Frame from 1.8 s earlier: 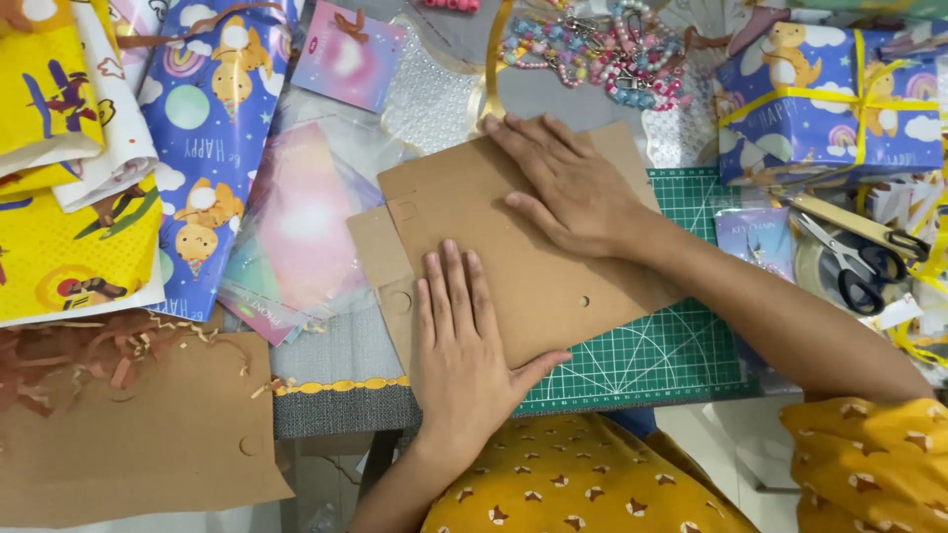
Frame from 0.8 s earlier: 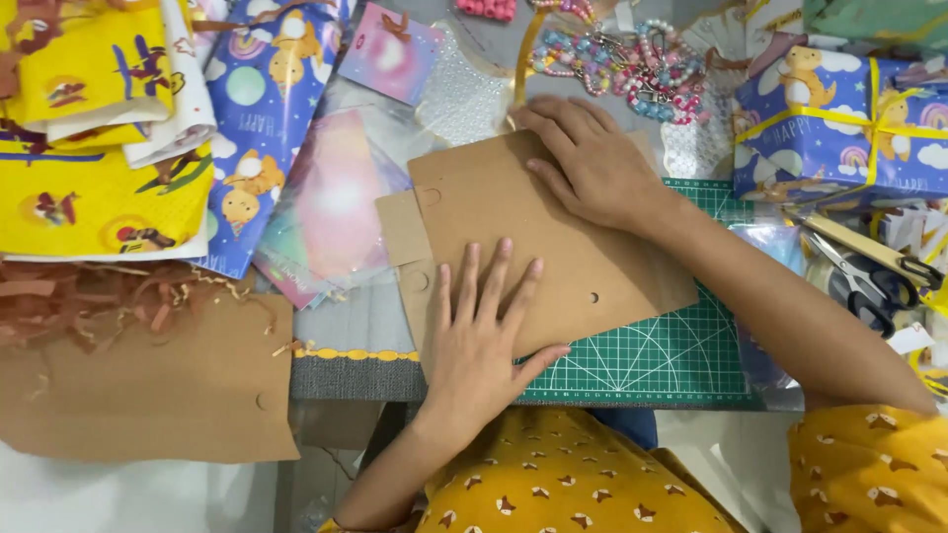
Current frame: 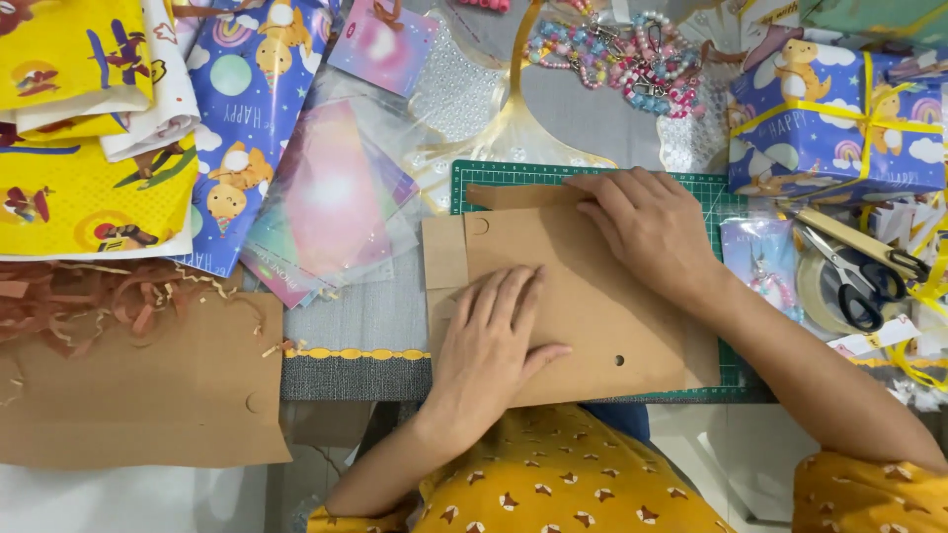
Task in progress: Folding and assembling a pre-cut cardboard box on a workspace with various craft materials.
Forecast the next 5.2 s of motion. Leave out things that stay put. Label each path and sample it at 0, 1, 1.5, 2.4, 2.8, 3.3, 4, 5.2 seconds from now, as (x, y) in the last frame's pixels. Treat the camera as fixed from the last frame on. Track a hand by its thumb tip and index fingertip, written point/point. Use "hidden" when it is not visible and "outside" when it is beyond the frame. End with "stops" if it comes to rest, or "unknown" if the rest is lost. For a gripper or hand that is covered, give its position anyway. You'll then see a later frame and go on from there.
brown pre-cut cardboard box: (570, 296) (570, 298) (566, 306) (563, 304) (567, 305) (568, 292) (577, 279) (567, 265)
left hand: (572, 350)/(542, 276) (528, 308)/(511, 183) (526, 315)/(509, 227) (570, 316)/(510, 210) (558, 379)/(541, 302) (566, 377)/(565, 341) (418, 357)/(448, 322) (503, 399)/(534, 373)
right hand: (577, 200)/(576, 181) (639, 202)/(638, 187) (640, 243)/(614, 219) (563, 345)/(561, 223) (616, 280)/(620, 205) (607, 201)/(615, 195) (637, 382)/(580, 347) (583, 438)/(566, 385)

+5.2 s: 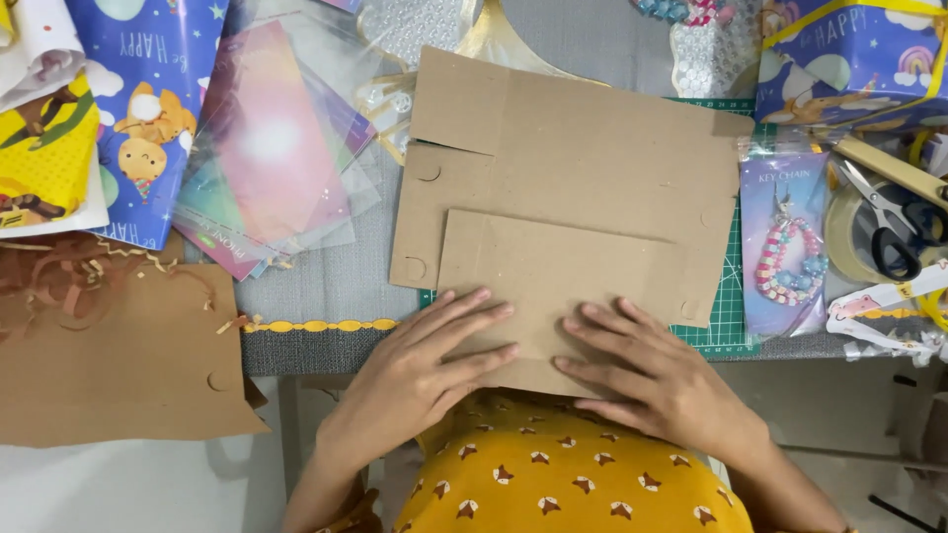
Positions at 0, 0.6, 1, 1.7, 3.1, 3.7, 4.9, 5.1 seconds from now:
brown pre-cut cardboard box: (560, 222) (566, 211) (564, 210) (573, 215) (498, 243) (509, 251) (489, 222) (489, 222)
left hand: (489, 374)/(521, 349) (498, 313)/(489, 251) (482, 309)/(477, 246) (554, 367)/(526, 264) (377, 359)/(420, 361) (231, 354)/(281, 351) (545, 329)/(531, 319) (553, 325)/(533, 311)
right hand: (577, 411)/(558, 359) (570, 334)/(577, 261) (486, 321)/(489, 238) (613, 305)/(647, 222) (632, 236)/(670, 143) (748, 278)/(759, 248) (685, 330)/(705, 301) (674, 315)/(683, 301)

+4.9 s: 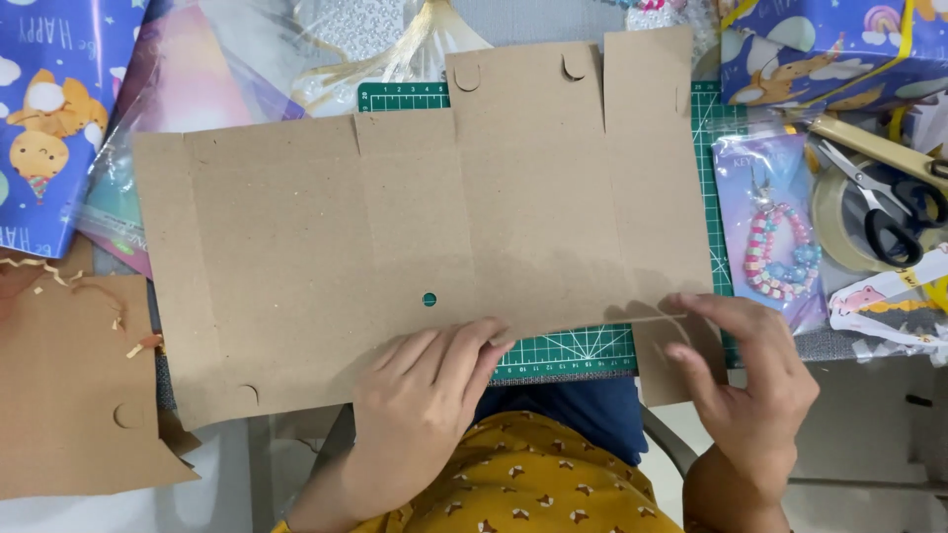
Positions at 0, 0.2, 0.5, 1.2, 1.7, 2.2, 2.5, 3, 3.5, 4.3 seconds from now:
left hand: (511, 344)/(494, 333) (519, 339)/(496, 323) (498, 362)/(470, 317) (574, 341)/(561, 341) (545, 354)/(569, 370) (604, 356)/(592, 320) (613, 348)/(637, 338) (633, 355)/(637, 349) (622, 357)/(651, 338) (615, 358)/(642, 348)
right hand: (667, 339)/(686, 305) (653, 322)/(662, 306) (654, 315)/(650, 312) (639, 410)/(685, 322) (720, 311)/(739, 309) (688, 335)/(661, 334) (669, 349)/(671, 337) (672, 348)/(659, 351) (651, 360)/(653, 374) (648, 378)/(647, 380)

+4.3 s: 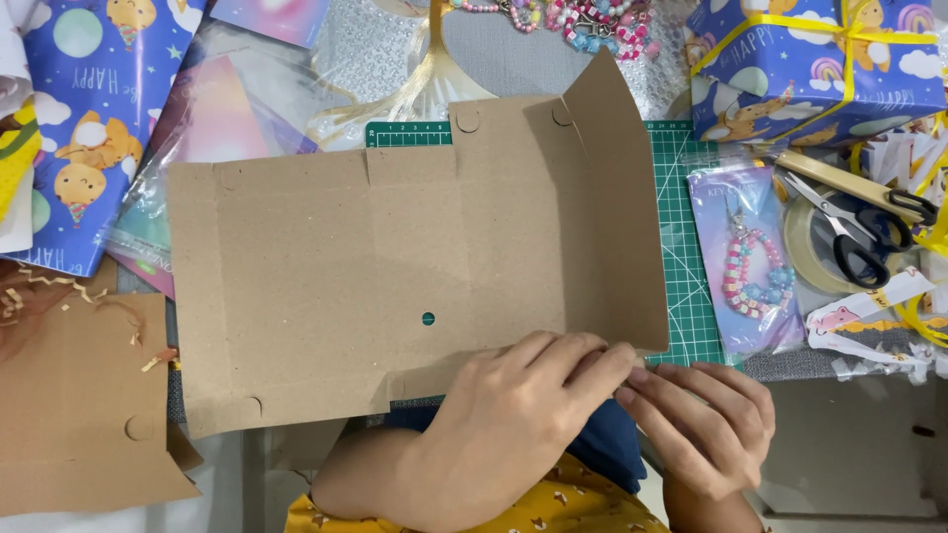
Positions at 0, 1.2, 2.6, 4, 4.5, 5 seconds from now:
brown pre-cut cardboard box: (428, 253) (427, 256) (428, 262) (523, 251) stops
left hand: (595, 368)/(618, 358) (595, 357)/(616, 360) (587, 450)/(583, 347) (443, 364)/(422, 321) (455, 356)/(474, 371) (448, 360)/(434, 343)
right hand: (628, 389)/(627, 391) (634, 376)/(638, 391) (635, 378)/(655, 332) (636, 416)/(665, 407) (583, 351)/(603, 353) (595, 358)/(616, 354)

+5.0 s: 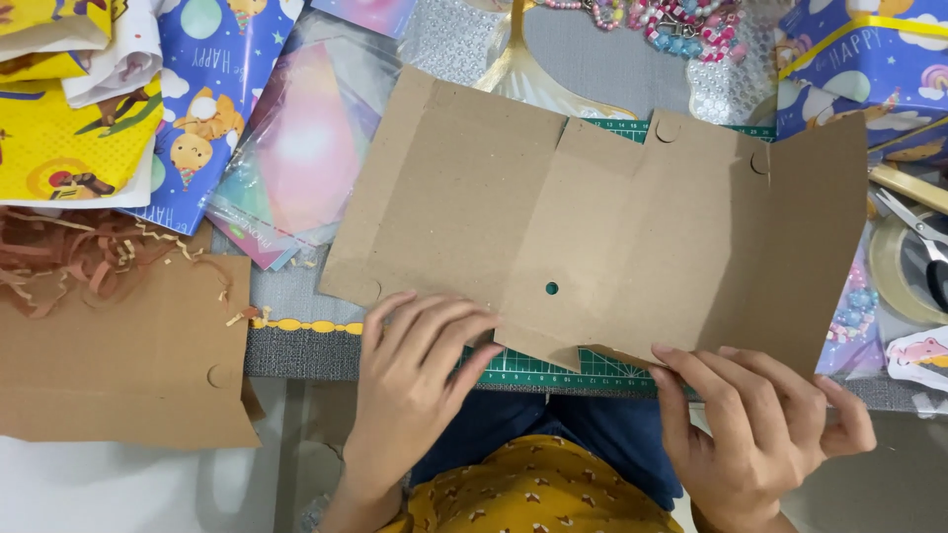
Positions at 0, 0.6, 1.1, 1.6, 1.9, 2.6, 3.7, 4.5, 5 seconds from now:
brown pre-cut cardboard box: (588, 241) (610, 242) (588, 244) (618, 247) (617, 247) (624, 248) (628, 249) (627, 248) (624, 256)
left hand: (503, 341)/(492, 323) (579, 372)/(595, 372) (541, 349)/(524, 340) (614, 380)/(610, 375) (601, 377)/(621, 365) (607, 359)/(622, 364) (633, 368)/(648, 357) (633, 364)/(632, 358) (627, 377)/(629, 374)
right hand: (654, 355)/(675, 354) (657, 360)/(653, 369) (661, 377)/(644, 390) (629, 369)/(651, 389) (631, 373)/(652, 380) (642, 396)/(622, 415) (636, 400)/(634, 404) (646, 398)/(658, 416) (626, 393)/(646, 406)

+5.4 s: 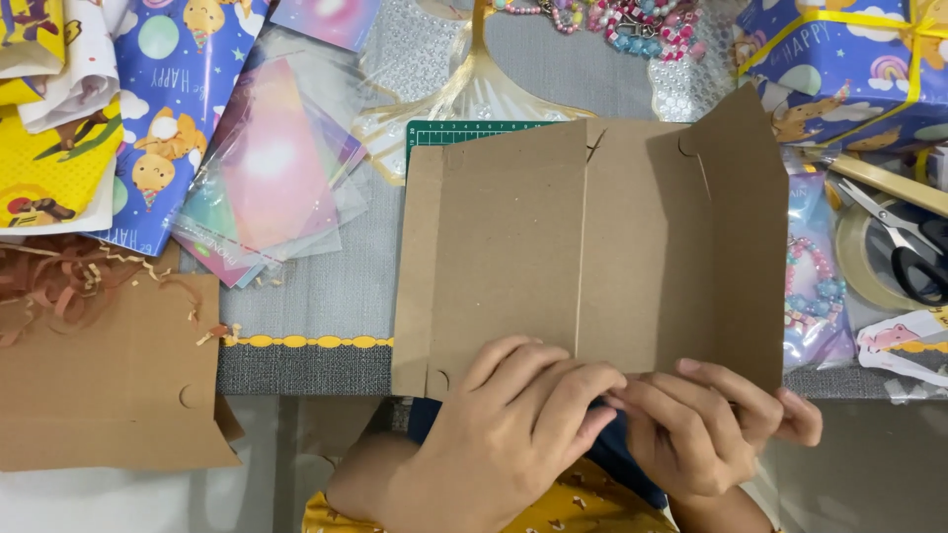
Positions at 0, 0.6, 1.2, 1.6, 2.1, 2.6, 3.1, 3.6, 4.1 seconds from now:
brown pre-cut cardboard box: (592, 252) (588, 273) (574, 248) (586, 240) (568, 211) (558, 223) (558, 216) (559, 215) (578, 217)
left hand: (609, 389)/(605, 383) (564, 414)/(564, 400) (428, 328)/(482, 319) (497, 355)/(535, 365) (536, 392)/(563, 367) (534, 401)/(518, 406) (509, 390)/(492, 400) (538, 354)/(548, 353) (546, 362)/(545, 351)
right hand: (644, 376)/(631, 392) (823, 313)/(849, 300) (702, 369)/(723, 380) (636, 420)/(658, 408) (588, 406)/(604, 370) (599, 359)/(597, 350) (603, 368)/(589, 353) (567, 409)/(567, 417) (541, 405)/(541, 416)

